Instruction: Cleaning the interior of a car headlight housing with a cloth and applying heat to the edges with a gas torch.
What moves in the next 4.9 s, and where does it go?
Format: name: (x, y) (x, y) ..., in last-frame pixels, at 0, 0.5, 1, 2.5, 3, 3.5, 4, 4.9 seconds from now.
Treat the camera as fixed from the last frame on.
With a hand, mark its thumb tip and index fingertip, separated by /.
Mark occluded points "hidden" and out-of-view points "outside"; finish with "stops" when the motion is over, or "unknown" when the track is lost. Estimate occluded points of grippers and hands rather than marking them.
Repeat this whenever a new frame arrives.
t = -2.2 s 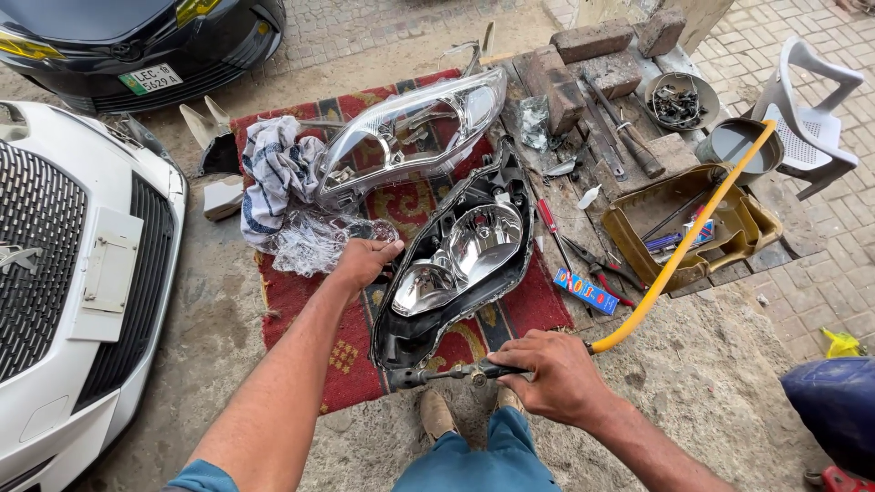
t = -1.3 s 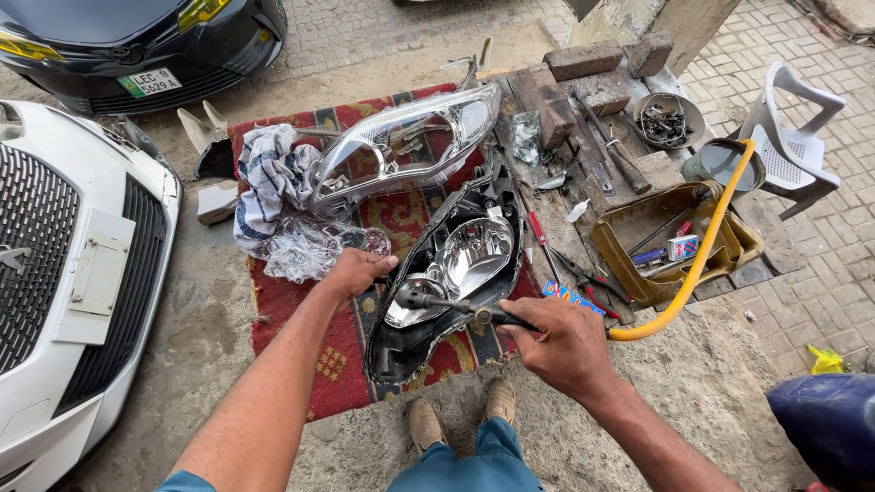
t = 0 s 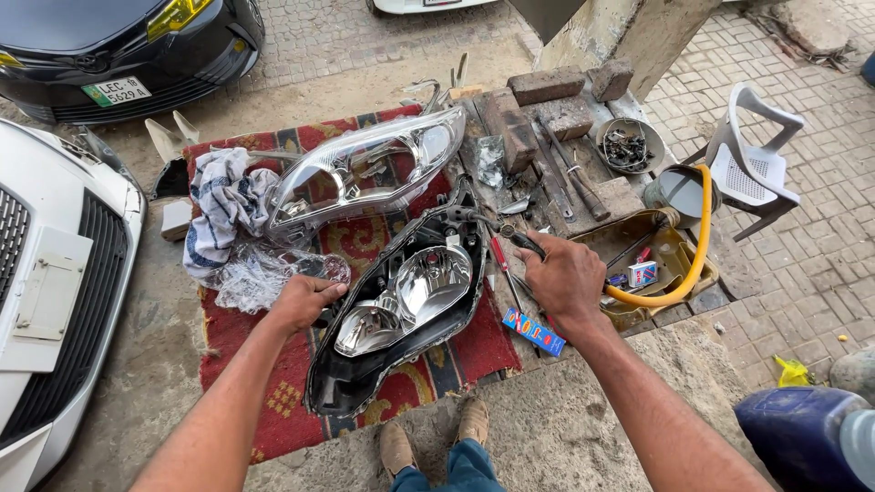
gas torch with yellow hose: (506, 231) (529, 201) (522, 191) (539, 258) (538, 287) (537, 316) (524, 341) (474, 384)
right hand: (520, 251)/(528, 233) (537, 213)/(546, 201) (524, 204)/(533, 193) (554, 278)/(557, 260) (557, 299)/(558, 280) (556, 334)/(553, 311) (548, 358)/(543, 336) (495, 397)/(491, 379)

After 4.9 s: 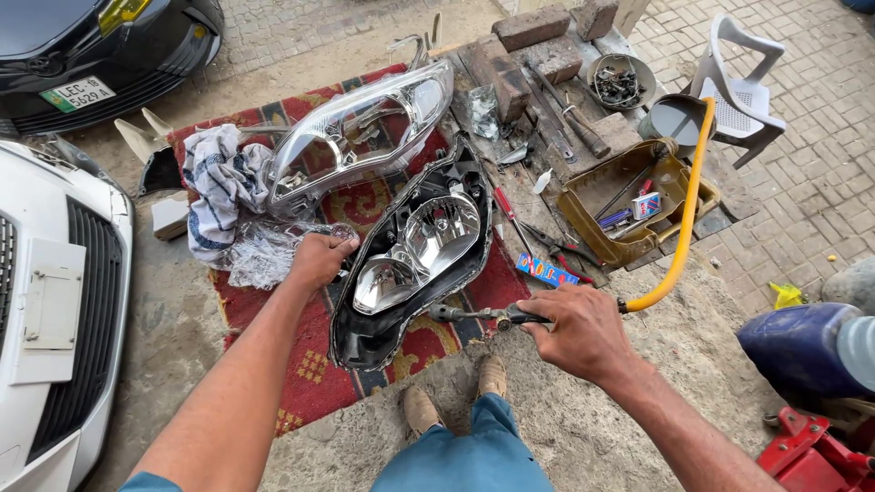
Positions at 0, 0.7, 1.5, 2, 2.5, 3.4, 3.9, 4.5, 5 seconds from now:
gas torch with yellow hose: (505, 317) (473, 351) (428, 363) (420, 329) (454, 264) (500, 168) (524, 133) (532, 133) (540, 162)
right hand: (527, 327)/(521, 310) (496, 357)/(490, 343) (448, 369)/(441, 349) (443, 339)/(435, 316) (475, 279)/(476, 261) (515, 180)/(522, 166) (536, 144)/(542, 133) (540, 149)/(544, 139) (551, 175)/(554, 164)

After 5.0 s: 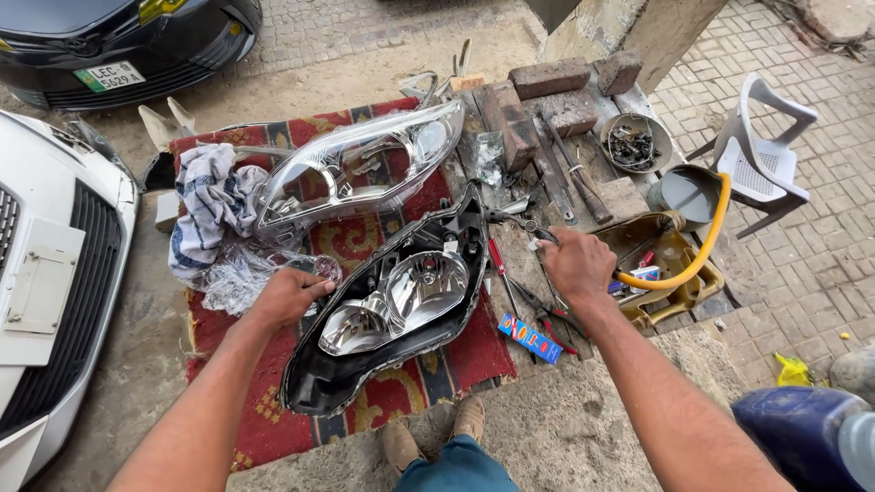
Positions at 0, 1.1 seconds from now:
gas torch with yellow hose: (533, 230) (561, 269)
right hand: (542, 246)/(547, 234) (567, 290)/(578, 272)

